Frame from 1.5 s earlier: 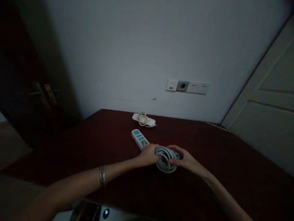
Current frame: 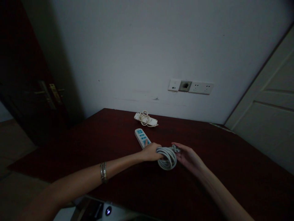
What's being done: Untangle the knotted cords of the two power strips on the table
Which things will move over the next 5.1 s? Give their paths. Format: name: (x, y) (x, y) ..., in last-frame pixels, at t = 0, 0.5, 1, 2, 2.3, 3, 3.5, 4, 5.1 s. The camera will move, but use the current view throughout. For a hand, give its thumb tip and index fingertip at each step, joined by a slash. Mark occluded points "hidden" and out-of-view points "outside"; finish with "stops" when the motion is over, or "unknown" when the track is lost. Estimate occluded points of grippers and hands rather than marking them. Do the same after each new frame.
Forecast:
left hand: (165, 157)/(162, 155) (167, 158)/(161, 155) (166, 160)/(161, 155) (166, 161)/(164, 150) (155, 165)/(161, 149) (154, 155)/(162, 148) (163, 157)/(164, 150) (163, 160)/(164, 149) (163, 160)/(163, 153)
right hand: (175, 146)/(173, 143) (176, 147)/(176, 146) (172, 147)/(172, 140) (167, 156)/(172, 138) (168, 154)/(174, 141) (165, 159)/(168, 151) (167, 156)/(174, 147) (167, 157)/(173, 149) (167, 159)/(170, 151)

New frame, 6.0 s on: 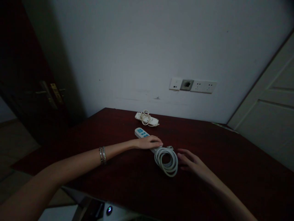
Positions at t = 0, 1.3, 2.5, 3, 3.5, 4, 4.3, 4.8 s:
left hand: (162, 145)/(163, 147) (168, 162)/(166, 165) (164, 157)/(159, 141) (169, 173)/(161, 145) (170, 172)/(163, 145) (165, 163)/(156, 144) (161, 162)/(155, 143) (157, 165)/(155, 143)
right hand: (177, 155)/(176, 151) (167, 159)/(167, 154) (171, 149)/(171, 147) (173, 145)/(172, 141) (167, 153)/(167, 141) (167, 152)/(170, 143) (163, 153)/(168, 144) (164, 144)/(163, 141)

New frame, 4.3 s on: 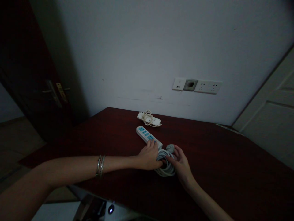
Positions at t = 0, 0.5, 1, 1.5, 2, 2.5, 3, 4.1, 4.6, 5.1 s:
left hand: (164, 163)/(158, 144) (160, 166)/(158, 144) (157, 163)/(160, 145) (151, 150)/(156, 139) (148, 145)/(153, 137) (153, 151)/(159, 140) (166, 160)/(162, 139) (160, 164)/(162, 140) (153, 149)/(155, 136) (161, 167)/(162, 165)
right hand: (167, 154)/(171, 146) (167, 145)/(166, 142) (162, 142)/(161, 140) (157, 141)/(157, 141) (155, 140)/(152, 143) (163, 141)/(160, 144) (167, 162)/(165, 160) (163, 151)/(162, 153) (160, 148)/(158, 145) (161, 150)/(157, 143)

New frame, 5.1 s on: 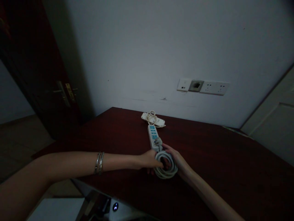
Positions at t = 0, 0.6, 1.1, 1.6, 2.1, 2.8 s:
white power strip with blue sockets and coiled grey cord: (157, 142) (156, 141) (156, 142) (155, 142) (156, 142) (176, 134)
left hand: (164, 168)/(165, 166) (160, 164)/(162, 161) (159, 162)/(160, 159) (153, 152)/(156, 149) (154, 138)/(150, 145) (173, 134)/(169, 141)
right hand: (165, 151)/(160, 143) (159, 147)/(157, 144) (157, 152)/(156, 144) (156, 152)/(153, 145) (158, 149)/(155, 142) (177, 145)/(172, 137)

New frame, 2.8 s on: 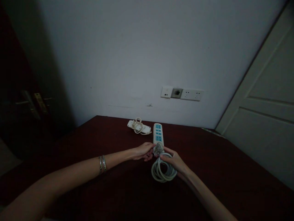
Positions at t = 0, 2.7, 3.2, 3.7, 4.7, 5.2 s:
white power strip with blue sockets and coiled grey cord: (159, 144) (200, 133) (199, 133) (198, 135) stops
cream power strip with knotted cord: (139, 127) (139, 127) (139, 127) (139, 127) (140, 128) (153, 118)
left hand: (157, 144)/(154, 151) (204, 144)/(196, 136) (201, 138)/(192, 136) (160, 115)/(162, 113) (132, 117)/(133, 122) (142, 113)/(142, 124)
right hand: (160, 156)/(157, 147) (203, 143)/(204, 139) unknown

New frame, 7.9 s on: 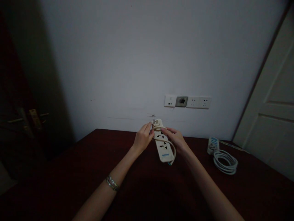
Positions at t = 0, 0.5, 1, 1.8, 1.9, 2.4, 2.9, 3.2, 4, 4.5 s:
cream power strip with knotted cord: (163, 141) (164, 143) (168, 147) (171, 148) (171, 149) (165, 144) (158, 152) (158, 148) (154, 141) (156, 144)
left hand: (153, 131)/(154, 124) (153, 133)/(153, 129) (155, 138)/(153, 140) (156, 140)/(156, 144) (155, 138)/(156, 143) (153, 127)/(155, 124) (144, 120)/(148, 123) (140, 117)/(143, 118) (151, 130)/(152, 123) (153, 133)/(151, 125)

